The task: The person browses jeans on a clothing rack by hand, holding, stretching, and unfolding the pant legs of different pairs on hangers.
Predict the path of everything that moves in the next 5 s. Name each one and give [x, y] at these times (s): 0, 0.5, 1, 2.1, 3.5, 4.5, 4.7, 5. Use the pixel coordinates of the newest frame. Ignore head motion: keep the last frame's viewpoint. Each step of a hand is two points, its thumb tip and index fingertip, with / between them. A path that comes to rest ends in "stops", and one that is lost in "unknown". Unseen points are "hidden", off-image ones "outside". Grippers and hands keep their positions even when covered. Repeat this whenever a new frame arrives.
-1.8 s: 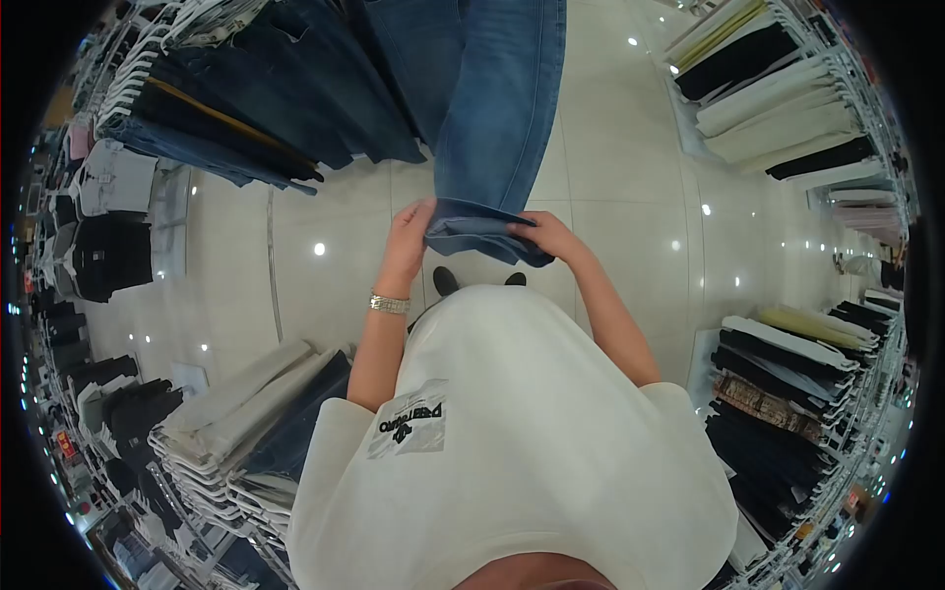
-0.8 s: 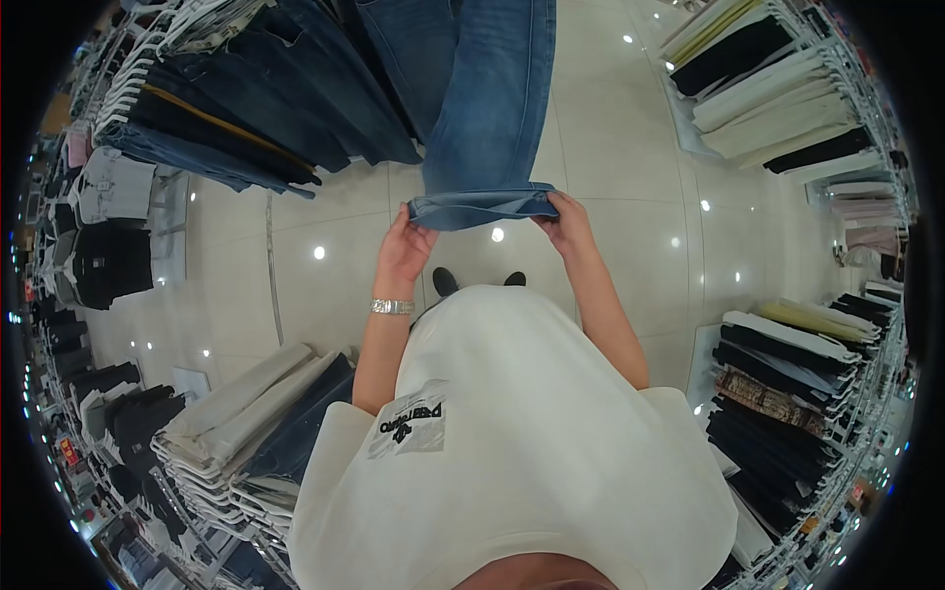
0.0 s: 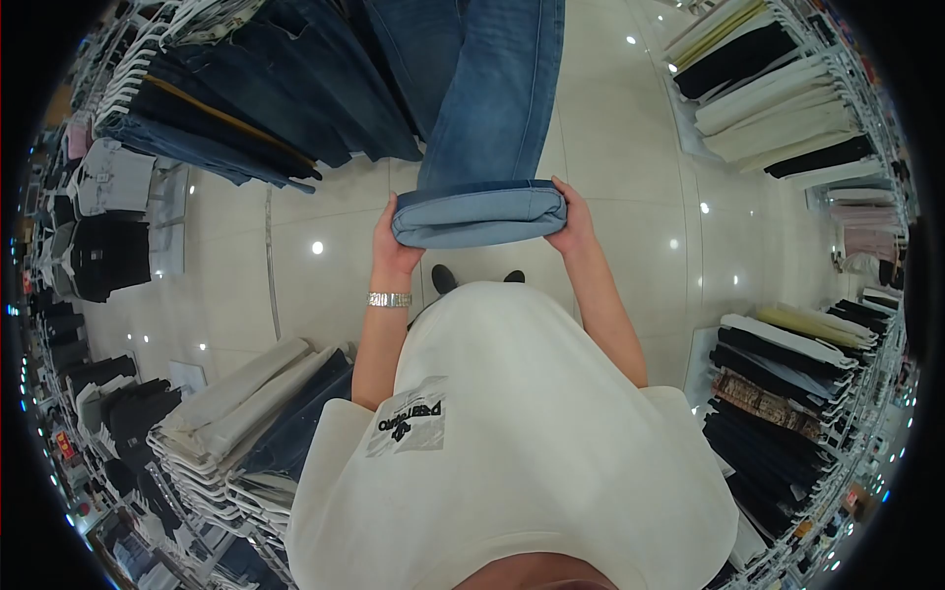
medium blue jeans with front seams: [487, 91] [487, 88] [487, 88] [491, 93] [456, 21] [441, 65] [428, 57] [421, 53]
left hand: [392, 195]/[418, 193] [388, 192]/[417, 189] [399, 206]/[420, 202] [402, 268]/[403, 257] [393, 27]/[384, 22] [384, 136]/[389, 135] [381, 141]/[387, 144] [370, 148]/[379, 154]
right hand: [556, 178]/[542, 181] [556, 181]/[535, 184] [557, 193]/[538, 193] [526, 263]/[528, 254] [537, 30]/[556, 14] [488, 145]/[503, 140] [445, 165]/[457, 162] [436, 153]/[444, 146]

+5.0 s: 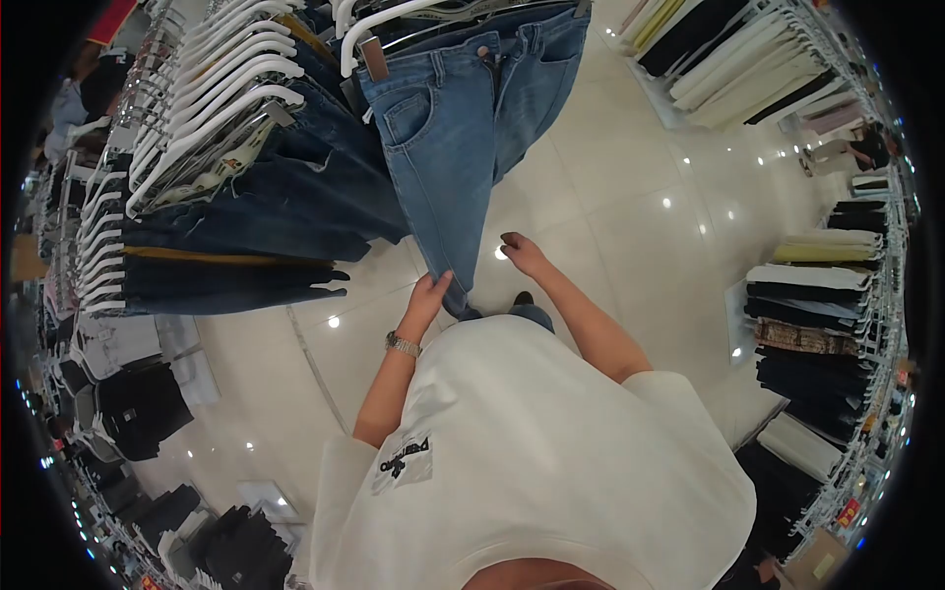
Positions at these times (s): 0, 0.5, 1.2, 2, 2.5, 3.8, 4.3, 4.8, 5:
medium blue jeans with front seams: [461, 147] [464, 176] [465, 188] [478, 180] [468, 178] [479, 179] [477, 180] [482, 185] [485, 184]
left hand: [448, 272]/[453, 271] [462, 297]/[471, 293] [440, 304]/[442, 297] [494, 312]/[490, 310] [489, 313]/[488, 310] [478, 307]/[480, 299] [443, 291]/[458, 276] [441, 292]/[457, 277] [431, 296]/[452, 278]
right hand: [502, 248]/[502, 235] [482, 247]/[461, 254] [540, 283]/[526, 283] [551, 304]/[546, 302] [545, 278]/[539, 283] [547, 246]/[527, 254] [539, 273]/[521, 261] [555, 235]/[531, 241] [556, 229]/[527, 236]

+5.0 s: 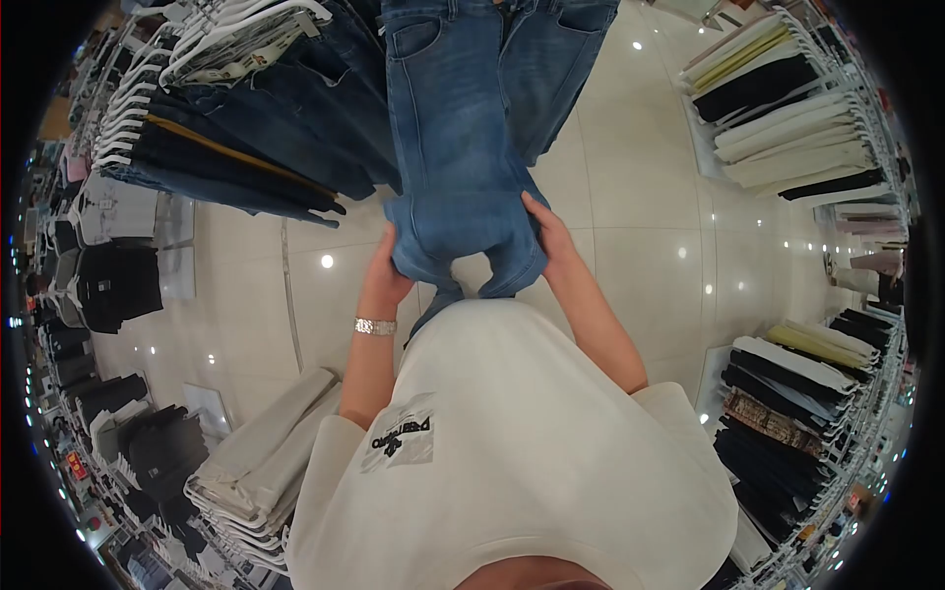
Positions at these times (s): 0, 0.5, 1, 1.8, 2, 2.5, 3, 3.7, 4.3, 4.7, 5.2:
medium blue jeans with front seams: [472, 133] [469, 132] [470, 136] [467, 131] [465, 132] [472, 133] [473, 132] [468, 138] [481, 156] [474, 162] [443, 187]
left hand: [388, 223]/[417, 215] [401, 226]/[419, 219] [423, 232]/[435, 220] [411, 214]/[423, 202] [408, 213]/[420, 203] [445, 238]/[445, 225] [443, 239]/[451, 233] [465, 258]/[470, 250] [452, 284]/[456, 272] [428, 314]/[434, 313] [397, 342]/[401, 342]
right hand: [528, 192]/[502, 196] [502, 237]/[489, 222] [520, 208]/[504, 211] [513, 220]/[499, 202] [508, 221]/[501, 205] [526, 205]/[508, 203] [534, 206]/[513, 207] [517, 254]/[504, 255] [514, 273]/[498, 274] [513, 294]/[496, 296] [469, 345]/[472, 349]

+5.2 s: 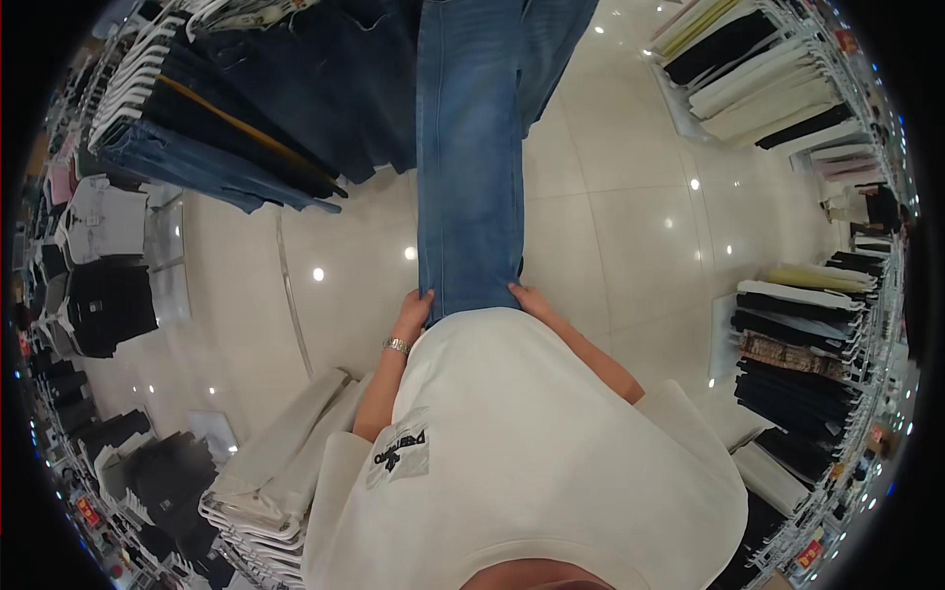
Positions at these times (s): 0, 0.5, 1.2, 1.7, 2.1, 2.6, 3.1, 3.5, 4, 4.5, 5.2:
medium blue jeans with front seams: [475, 118] [464, 121] [482, 107] [507, 23] stops
dark blue jeans with printed waistband lining: [328, 81] [328, 81] [328, 81] [328, 81] [328, 81] [314, 82] [319, 82] [314, 77] [310, 83] [310, 97] [320, 114]
left hand: [432, 290]/[435, 293] [425, 299]/[425, 297] [413, 290]/[420, 292] [383, 282]/[390, 281] [333, 248]/[339, 245] [285, 169]/[292, 171] [240, 92]/[234, 84] [260, 105]/[263, 103] [277, 160]/[279, 159] [297, 197]/[302, 191] [303, 244]/[308, 246]
right hand: [509, 282]/[509, 292] [500, 280]/[497, 288] [522, 271]/[524, 274] [480, 234]/[478, 233] [420, 97]/[428, 89] [354, 118]/[365, 122] [396, 114]/[405, 120] [388, 120]/[397, 124] [407, 113]/[415, 120] [392, 116]/[406, 127] [397, 199]/[405, 198]

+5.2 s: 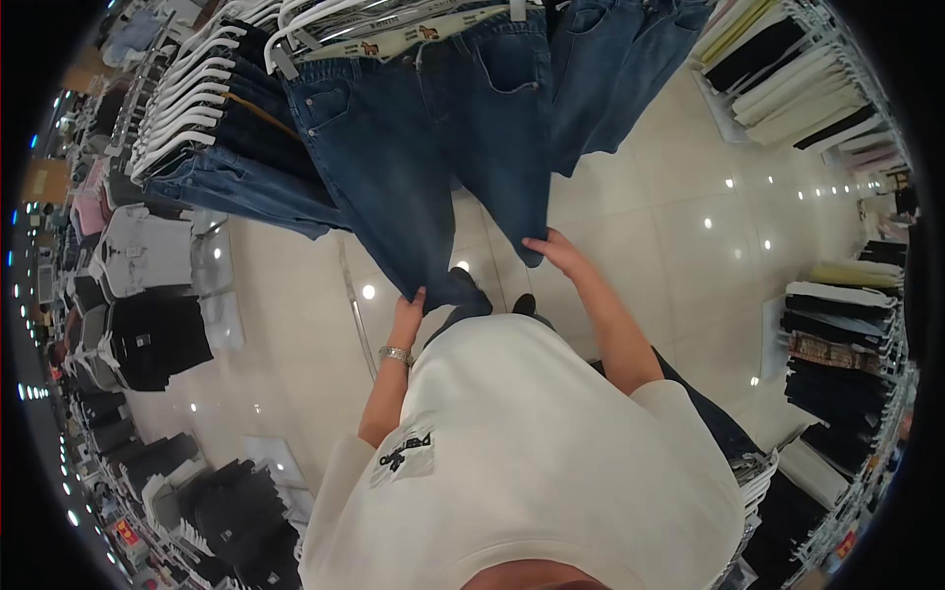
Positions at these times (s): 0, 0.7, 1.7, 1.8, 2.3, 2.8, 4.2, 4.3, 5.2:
dark blue jeans with printed waistband lining: [436, 147] [451, 173] [455, 182] [451, 183] [404, 182] [399, 189] [425, 191] [427, 190] [418, 200]
left hand: [422, 286]/[422, 286] [424, 323]/[428, 322] [409, 343]/[415, 340] [405, 343]/[413, 340] [395, 338]/[408, 338] [381, 351]/[399, 348] [417, 377]/[422, 371] [420, 382]/[425, 374] [379, 344]/[392, 339]
right hand: [525, 240]/[526, 236] [572, 256]/[563, 260] [537, 309]/[543, 306] [538, 309]/[548, 304] [444, 312]/[444, 312] [419, 306]/[403, 315] [457, 364]/[461, 358] [460, 368]/[462, 364] [466, 318]/[459, 317]

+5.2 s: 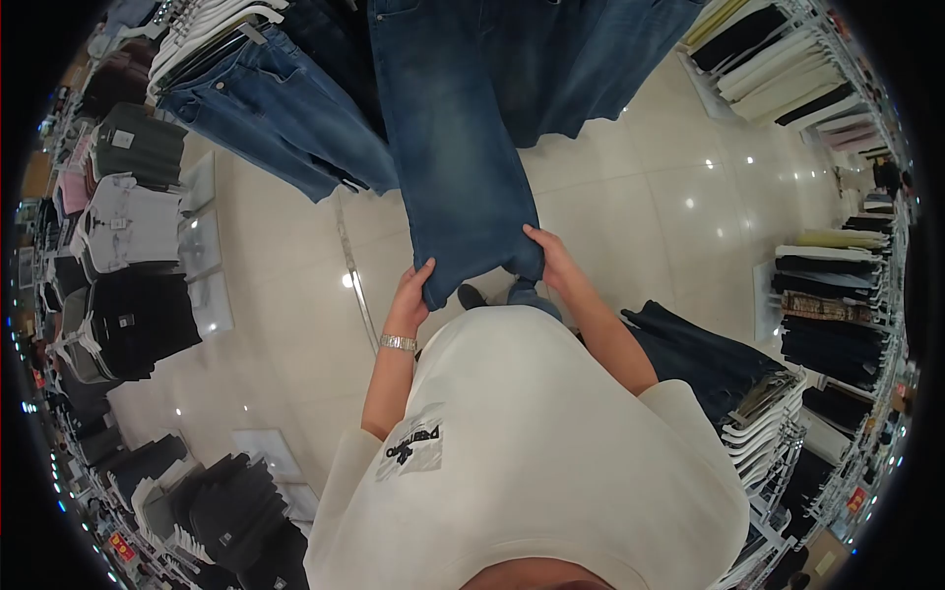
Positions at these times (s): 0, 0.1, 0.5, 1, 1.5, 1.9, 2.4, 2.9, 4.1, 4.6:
dark blue jeans with printed waistband lining: [461, 125] [460, 127] [456, 131] [452, 130] [450, 127] [452, 124] [449, 125] [455, 132] [438, 136] [446, 119]
left hand: [431, 259]/[442, 257] [433, 260]/[443, 258] [426, 259]/[436, 254] [413, 256]/[432, 245] [413, 256]/[426, 249] [438, 279]/[454, 276] [408, 251]/[426, 241] [412, 256]/[428, 247] [455, 234]/[457, 218] [425, 286]/[431, 285]
right hand: [527, 226]/[514, 231] [527, 226]/[514, 232] [515, 251]/[502, 251] [510, 243]/[496, 247] [501, 245]/[488, 243] [518, 226]/[504, 227] [500, 243]/[485, 239] [516, 216]/[503, 220] [525, 240]/[509, 243] [495, 259]/[491, 262]

